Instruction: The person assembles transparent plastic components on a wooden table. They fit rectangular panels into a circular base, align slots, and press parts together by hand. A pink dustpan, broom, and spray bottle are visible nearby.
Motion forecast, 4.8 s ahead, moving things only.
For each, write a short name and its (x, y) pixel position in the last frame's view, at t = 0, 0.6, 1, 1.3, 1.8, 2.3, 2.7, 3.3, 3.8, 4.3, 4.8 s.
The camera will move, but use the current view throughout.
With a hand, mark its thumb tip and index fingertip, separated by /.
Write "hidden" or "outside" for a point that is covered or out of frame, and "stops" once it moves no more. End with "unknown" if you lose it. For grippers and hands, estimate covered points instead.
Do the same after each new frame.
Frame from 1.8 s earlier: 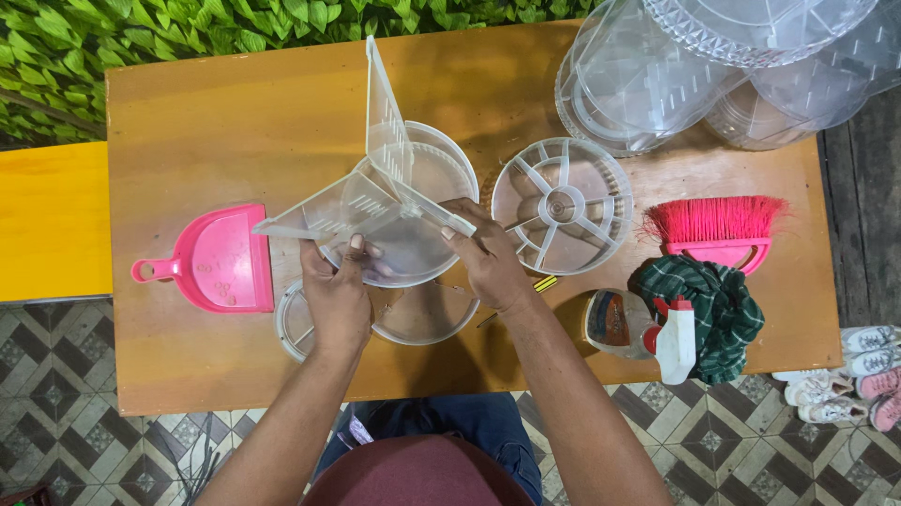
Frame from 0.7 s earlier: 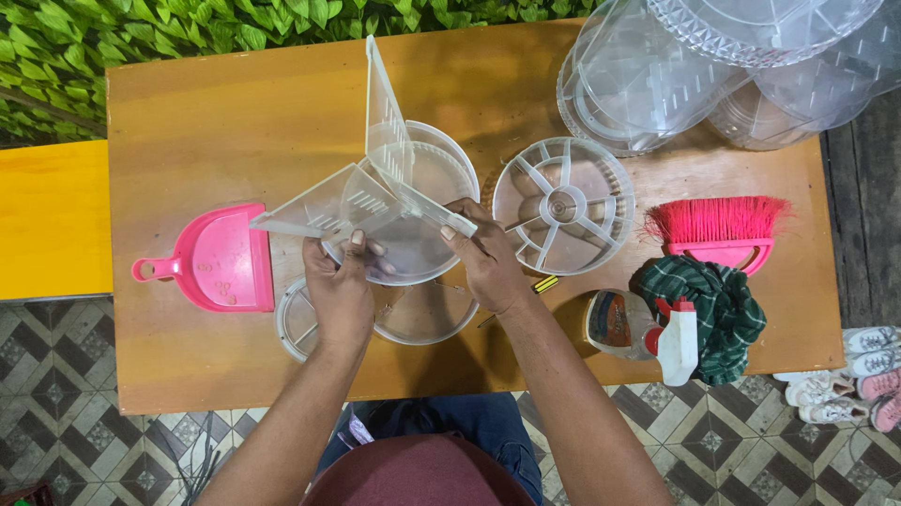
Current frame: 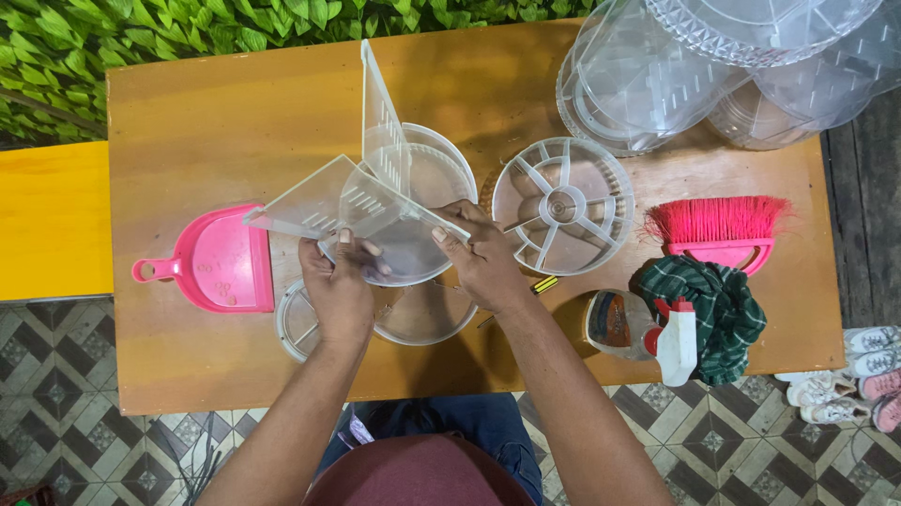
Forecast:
clear three-panel plastic divider: (369, 183) (368, 184) (363, 181) (369, 180) (379, 180) (373, 182) (376, 184) (413, 191) (419, 192) (412, 191) (407, 186)
clear fan-shaped plastic tray: (405, 247) (404, 249) (402, 247) (410, 248) (412, 247) (411, 247) (414, 247) (440, 237) (443, 240) (450, 233) (448, 232)
left hand: (347, 232)/(338, 228) (336, 230)/(336, 227) (331, 230)/(333, 226) (337, 231)/(336, 229) (345, 232)/(339, 222) (345, 237)/(344, 238) (347, 247)/(344, 250) (372, 259)/(376, 221) (383, 264)/(393, 229) (390, 263)/(409, 239) (401, 226)/(405, 210)
right hand: (436, 231)/(426, 215) (434, 229)/(426, 215) (449, 232)/(454, 205) (458, 248)/(460, 229) (468, 236)/(460, 221) (467, 265)/(479, 249) (434, 254)/(423, 261) (462, 229)/(454, 239) (467, 226)/(456, 232) (477, 219)/(492, 180) (469, 211)/(487, 172)

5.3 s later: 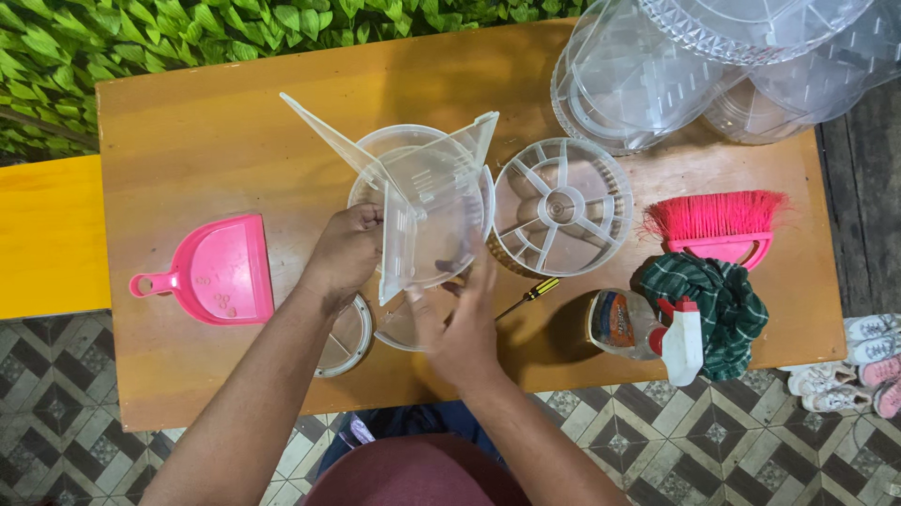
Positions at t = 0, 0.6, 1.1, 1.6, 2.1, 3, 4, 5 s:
clear three-panel plastic divider: (408, 191) (399, 184) (399, 184) (402, 185) (402, 182) (403, 183) (415, 191) (380, 187)
clear fan-shaped plastic tray: (450, 233) (446, 232) (447, 231) (452, 227) (454, 224) (455, 225) (466, 215) (432, 230)
pink dustpan: (221, 273) (221, 273) (221, 273) (221, 273) (221, 276) (224, 275) (173, 297) (210, 285)
left hand: (407, 227)/(415, 222) (399, 226)/(411, 218) (387, 227)/(400, 228) (290, 280)/(296, 279) (217, 301)/(214, 292) (226, 312)/(220, 308) (257, 295)/(252, 285) (379, 227)/(380, 210)
right hand: (415, 286)/(474, 229) (393, 295)/(409, 247) (394, 294)/(409, 261) (408, 289)/(417, 257) (410, 291)/(419, 255) (413, 291)/(418, 254) (417, 290)/(425, 259) (397, 297)/(402, 264)

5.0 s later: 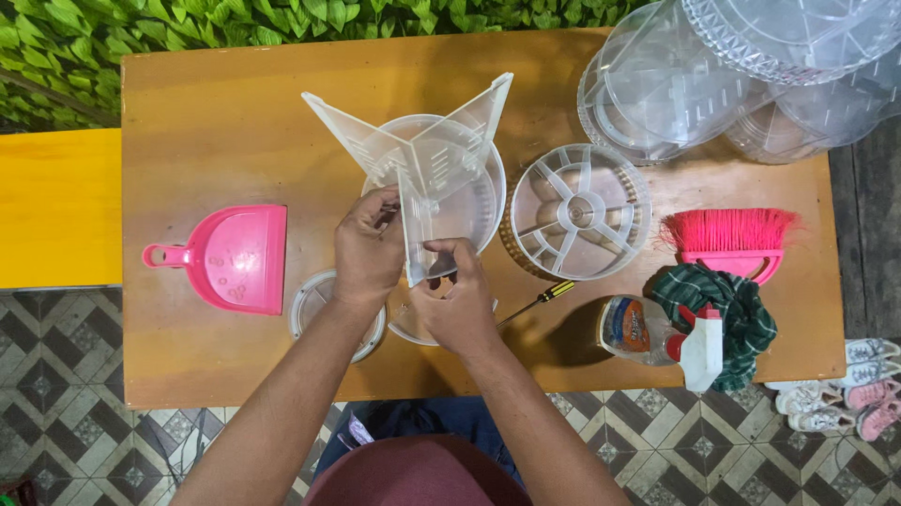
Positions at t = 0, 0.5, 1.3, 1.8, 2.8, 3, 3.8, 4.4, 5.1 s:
left hand: (410, 209)/(412, 192) (404, 214)/(407, 196) (428, 248)/(405, 206) (411, 228)/(400, 198) (406, 203)/(412, 201) (369, 160)/(358, 164) (420, 136)/(409, 149) (420, 143)/(382, 173) (421, 147)/(395, 169)
right hand: (422, 280)/(430, 247) (423, 282)/(431, 247) (415, 278)/(426, 244) (415, 279)/(425, 247) (458, 242)/(510, 193) (471, 223)/(523, 184) (477, 193)/(480, 192) (471, 194)/(471, 188) (455, 200)/(448, 177)

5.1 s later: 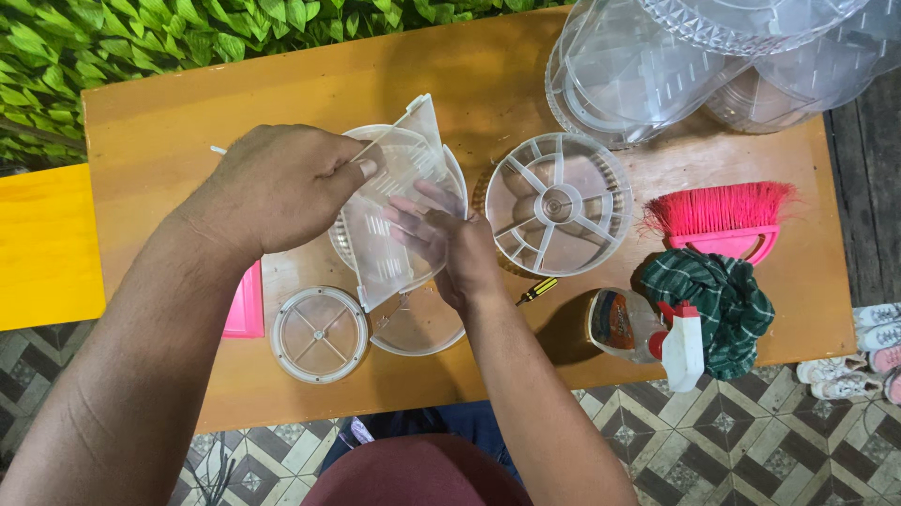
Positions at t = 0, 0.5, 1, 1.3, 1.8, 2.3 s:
left hand: (373, 166)/(353, 190) (369, 168)/(343, 200) (374, 168)/(361, 147) (276, 147)/(240, 79) (298, 195)/(296, 156) (344, 262)/(330, 227)
right hand: (426, 212)/(419, 186) (427, 208)/(419, 185) (445, 196)/(433, 185) (460, 198)/(443, 185) (464, 205)/(458, 190) (456, 310)/(463, 301)

